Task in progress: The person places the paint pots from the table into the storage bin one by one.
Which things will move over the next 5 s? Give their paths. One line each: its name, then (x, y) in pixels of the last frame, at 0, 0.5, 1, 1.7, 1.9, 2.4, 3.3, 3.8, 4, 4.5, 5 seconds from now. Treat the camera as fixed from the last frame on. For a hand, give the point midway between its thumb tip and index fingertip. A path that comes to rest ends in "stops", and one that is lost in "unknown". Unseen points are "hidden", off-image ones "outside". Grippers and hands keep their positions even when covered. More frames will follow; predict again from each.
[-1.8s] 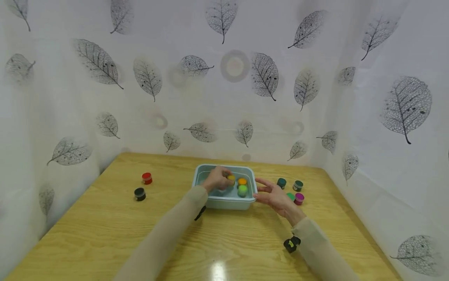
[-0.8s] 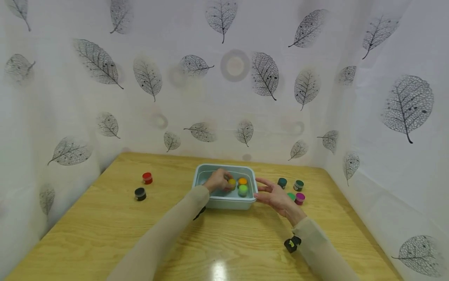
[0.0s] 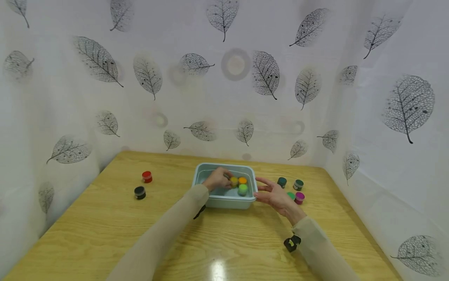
left hand: (231, 182) (231, 175) (226, 168) (210, 166) (203, 168) (190, 174) (166, 184) (154, 187) (150, 189) (143, 194) (145, 192)

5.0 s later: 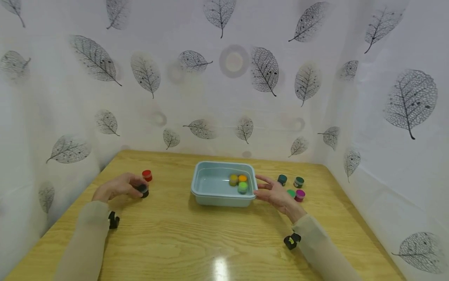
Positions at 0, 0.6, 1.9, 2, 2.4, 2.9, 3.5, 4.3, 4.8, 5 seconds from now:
black paint pot: (142, 190) (155, 181) (187, 169) (189, 169) (196, 167) (203, 169) (214, 174) (223, 179) (227, 182) (228, 184)
left hand: (145, 191) (156, 181) (188, 169) (189, 169) (198, 168) (205, 169) (216, 175) (225, 180) (230, 183) (230, 185)

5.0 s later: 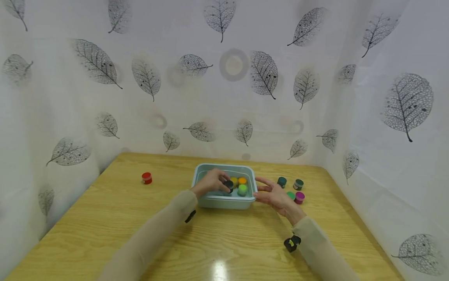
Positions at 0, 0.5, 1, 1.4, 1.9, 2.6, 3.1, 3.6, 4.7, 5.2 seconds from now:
left hand: (230, 187) (232, 190) (231, 191) (231, 190) (230, 188) (226, 175) (211, 170) (196, 171) (155, 164) (145, 169)

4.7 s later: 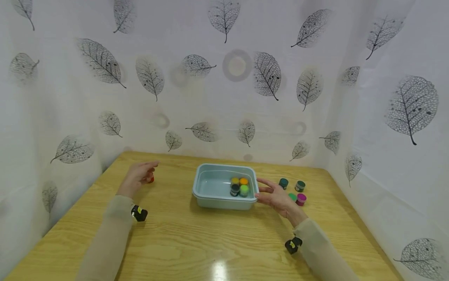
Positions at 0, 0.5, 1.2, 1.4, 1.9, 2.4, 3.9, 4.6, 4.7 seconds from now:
red paint pot: (149, 178) (149, 178) (149, 176) (149, 176) (151, 176) (158, 170) (185, 162) (206, 165) (210, 167)
left hand: (157, 163) (148, 168) (150, 174) (150, 175) (153, 174) (160, 167) (187, 161) (209, 165) (212, 167)

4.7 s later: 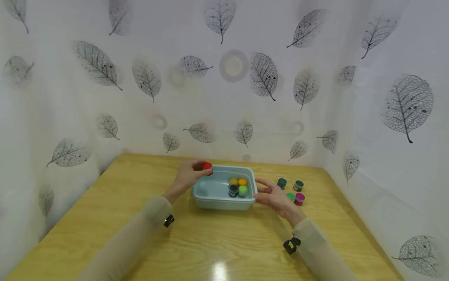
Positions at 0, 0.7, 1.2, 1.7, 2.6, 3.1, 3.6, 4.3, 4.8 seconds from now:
red paint pot: (208, 169) (218, 177) (222, 178) (223, 180) (222, 185) (223, 184) stops
left hand: (210, 168) (221, 178) (224, 178) (226, 181) (223, 185) (224, 184) (222, 184) (222, 178) (220, 173)

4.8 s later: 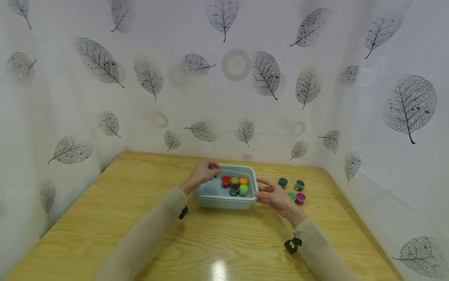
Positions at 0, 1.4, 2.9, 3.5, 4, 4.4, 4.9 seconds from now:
left hand: (221, 172) (197, 177) stops
right hand: (256, 186) (280, 179) (301, 195) (299, 199) (301, 198) (304, 196) (295, 195)

